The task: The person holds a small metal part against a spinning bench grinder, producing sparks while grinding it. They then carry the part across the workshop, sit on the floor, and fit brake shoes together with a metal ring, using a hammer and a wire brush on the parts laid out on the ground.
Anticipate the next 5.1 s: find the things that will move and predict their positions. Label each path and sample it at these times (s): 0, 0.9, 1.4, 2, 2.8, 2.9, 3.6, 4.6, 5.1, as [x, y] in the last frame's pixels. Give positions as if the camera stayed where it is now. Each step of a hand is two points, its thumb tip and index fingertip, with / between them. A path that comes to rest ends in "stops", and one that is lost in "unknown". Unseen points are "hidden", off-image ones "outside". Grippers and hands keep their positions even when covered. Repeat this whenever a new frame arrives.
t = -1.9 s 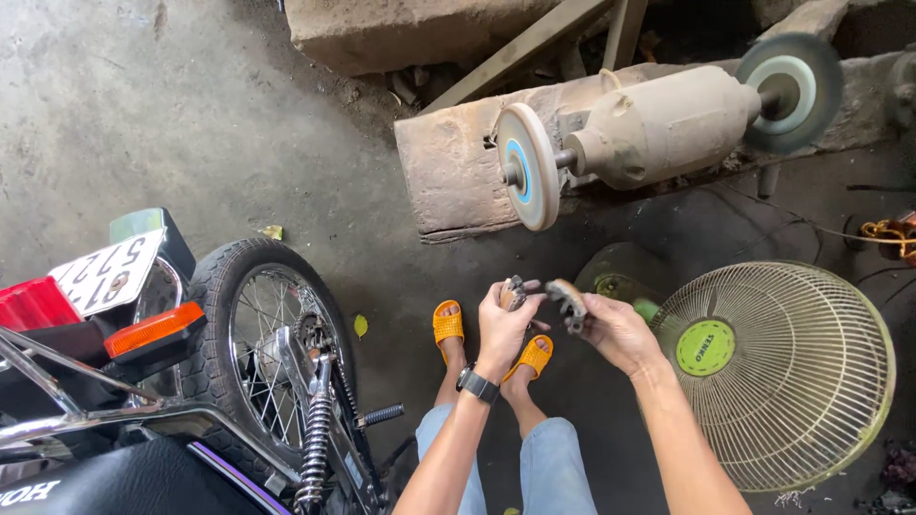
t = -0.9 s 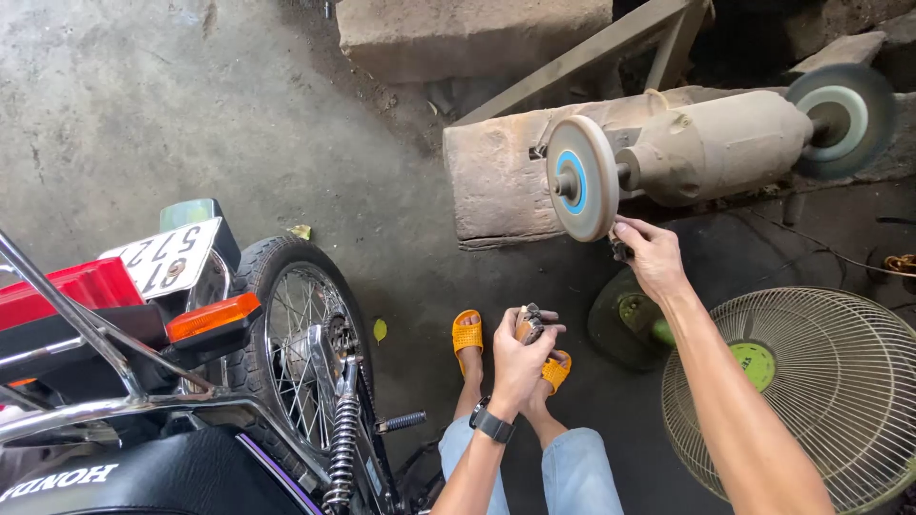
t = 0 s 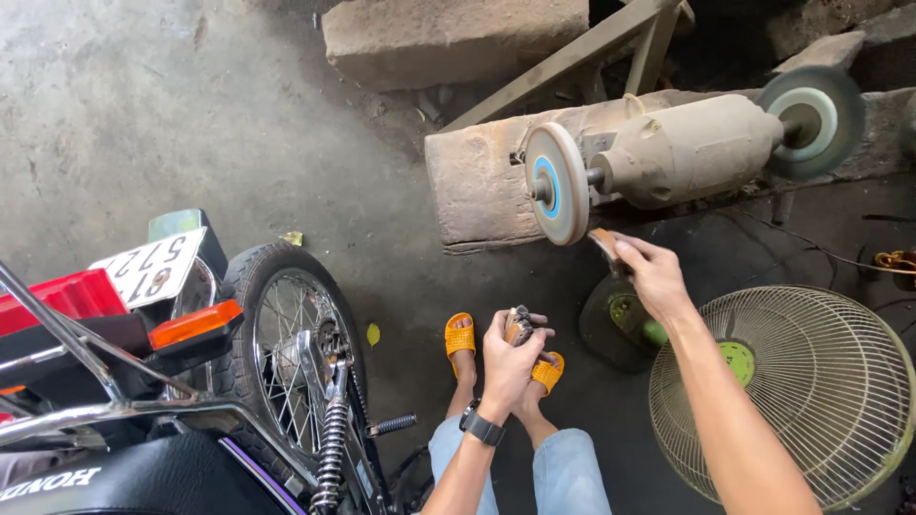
curved metal brake shoe: [608, 249] [602, 246] [615, 269] [597, 249] [605, 302] [607, 304] [592, 247] [583, 316] [793, 508]
pair of curved metal brake shoes: [518, 325] [504, 330] [525, 337] [503, 340] [526, 351] [525, 352] [507, 346] [545, 376] outside
left hand: [542, 329]/[532, 318] [529, 331]/[517, 322] [550, 342]/[540, 329] [525, 343]/[514, 332] [550, 356]/[540, 344] [549, 357]/[538, 345] [527, 351]/[518, 332] [560, 374]/[555, 361] outside/[779, 513]
right hand: [622, 244]/[608, 235] [603, 226]/[593, 219] [634, 264]/[613, 250] [598, 229]/[588, 220] [631, 295]/[599, 286] [632, 296]/[600, 288] [590, 227]/[581, 227] [593, 307]/[580, 316] [806, 494]/[787, 481]

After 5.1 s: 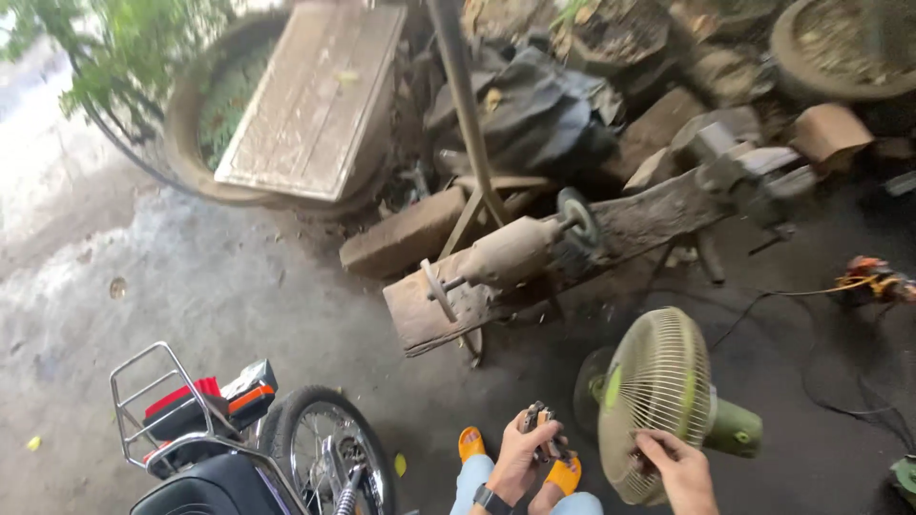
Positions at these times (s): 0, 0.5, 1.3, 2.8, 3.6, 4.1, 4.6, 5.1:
curved metal brake shoe: [643, 455] [591, 452] [507, 420] outside outside hidden hidden hidden
pair of curved metal brake shoes: [540, 426] [562, 411] [494, 383] outside outside hidden hidden hidden
left hand: [553, 422]/[546, 416] [581, 426]/[577, 418] [505, 387]/[509, 381] outside outside unknown
right hand: [640, 437]/[636, 436] [583, 462]/[603, 435] [498, 428]/[517, 407] outside outside unknown

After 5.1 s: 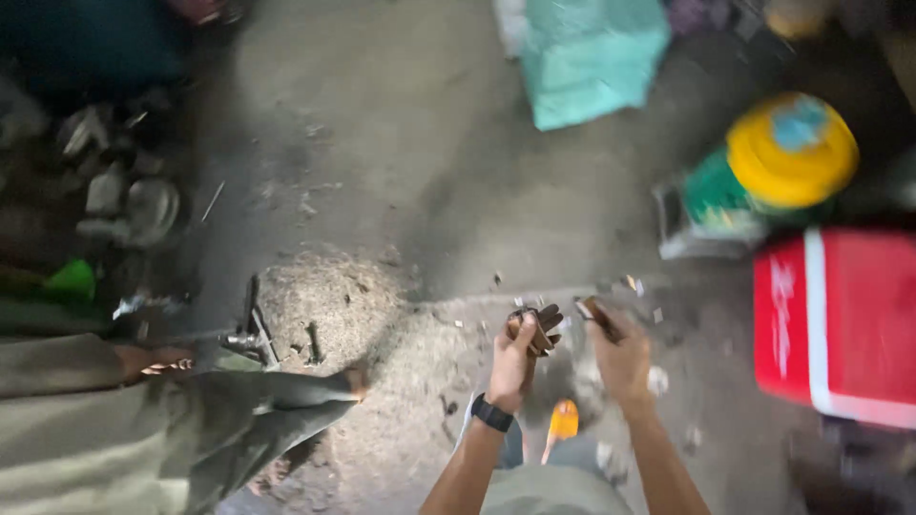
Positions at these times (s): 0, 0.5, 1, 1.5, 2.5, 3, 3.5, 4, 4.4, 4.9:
curved metal brake shoe: [598, 318] [493, 98] outside outside outside outside outside outside outside outside
pair of curved metal brake shoes: [532, 330] [464, 101] outside outside outside outside outside outside outside outside
left hand: [528, 316]/[543, 313] [462, 94]/[471, 99] outside outside outside outside outside outside outside outside
right hand: [591, 324]/[592, 307] [488, 103]/[484, 91] outside outside outside outside outside outside outside outside

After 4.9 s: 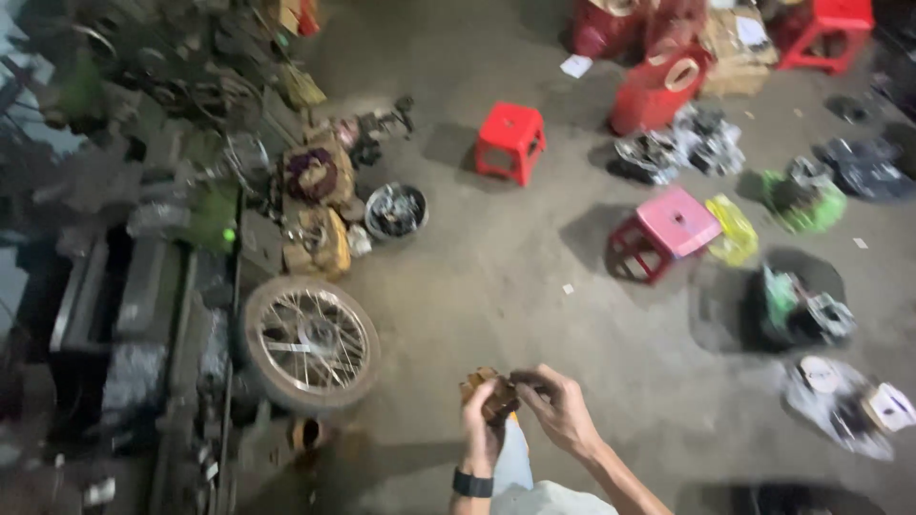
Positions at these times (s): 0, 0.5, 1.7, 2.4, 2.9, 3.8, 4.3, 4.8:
curved metal brake shoe: [498, 392] [470, 152] outside hidden hidden hidden hidden hidden
pair of curved metal brake shoes: [487, 392] [461, 152] outside outside outside outside outside outside
left hand: [488, 380]/[493, 377] [468, 150]/[472, 149] outside outside outside outside outside outside
right hand: [519, 388]/[515, 377] [521, 176]/[521, 178] [463, 26]/[460, 28] outside unknown

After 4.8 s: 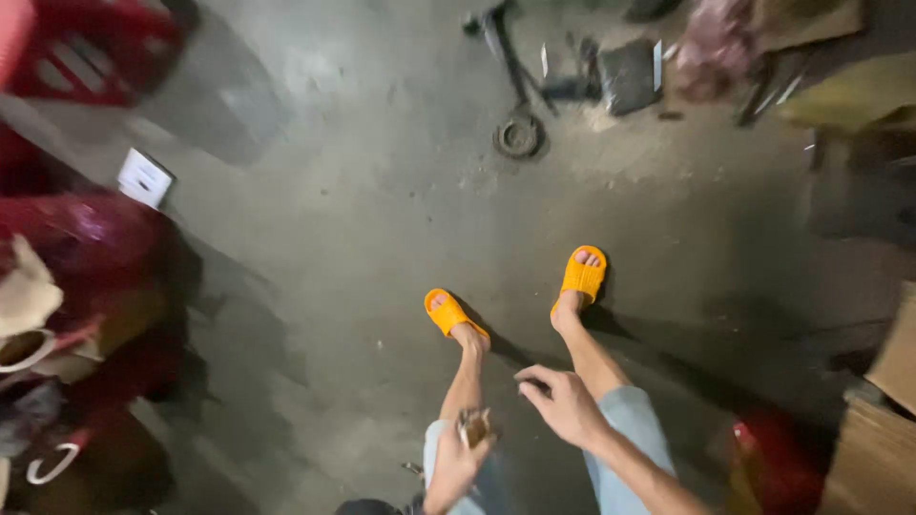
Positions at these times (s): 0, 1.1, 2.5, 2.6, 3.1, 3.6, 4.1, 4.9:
pair of curved metal brake shoes: [474, 428] [384, 187] [374, 175] [377, 171] [424, 117] [427, 122] [427, 122] [427, 110]
dark round metal ring: [518, 136] [518, 118] [474, 161] stops
screwdriver with thick black handle: [568, 89] [568, 89] [568, 89] [568, 89] [568, 89] [571, 81] [542, 134] [523, 167]
left hand: [490, 435]/[481, 414] [382, 196]/[376, 189] [377, 178]/[371, 175] [378, 177]/[374, 172] [422, 130]/[418, 115] [411, 158]/[404, 140] [408, 165]/[400, 156] [408, 131]/[407, 126]
right hand: [524, 386]/[521, 377] [498, 138]/[533, 88] [465, 170]/[460, 128] [466, 162]/[462, 129] [542, 130]/[546, 113] [562, 81]/[562, 59] [546, 140]/[546, 121] [523, 159]/[527, 146]

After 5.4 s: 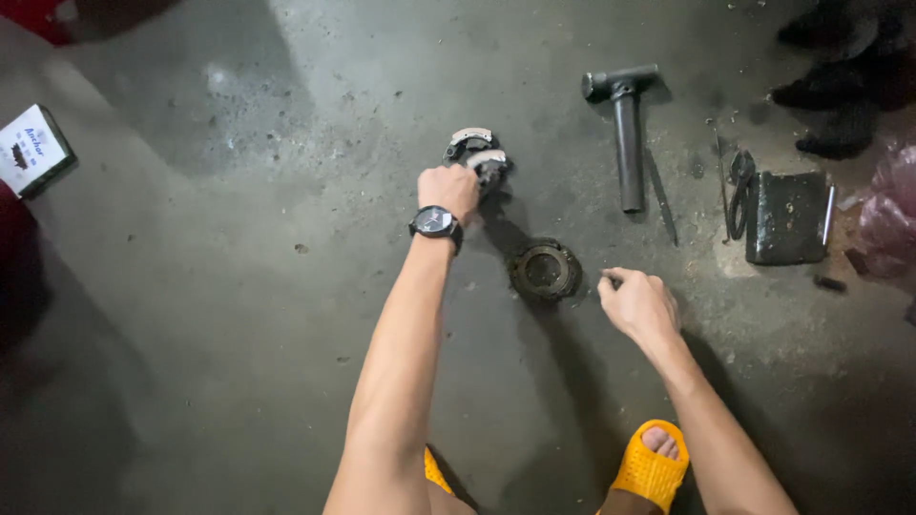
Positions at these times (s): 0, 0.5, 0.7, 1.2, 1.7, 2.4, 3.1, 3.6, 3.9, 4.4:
dark round metal ring: [544, 270] [547, 280] [545, 273] [517, 293] stops
screwdriver with thick black handle: [615, 283] [613, 283] [614, 289] [549, 304] [533, 297] [532, 299] [540, 279] [533, 273] [552, 315] [555, 245]
left hand: [467, 189]/[463, 195] [539, 299]/[568, 231] [531, 300]/[554, 245] [523, 331]/[494, 263] [523, 329]/[497, 264] [519, 324]/[497, 264] [520, 279]/[508, 260] [509, 272]/[505, 261] [509, 268]/[504, 257] [504, 277]/[510, 267]
right hand: [604, 282]/[608, 272] [602, 283]/[604, 271] [602, 290]/[602, 273] [544, 301]/[535, 276] [534, 295]/[518, 268] [535, 295]/[518, 270] [546, 288]/[528, 266] [540, 286]/[533, 272] [537, 277]/[533, 276] [555, 247]/[558, 244]

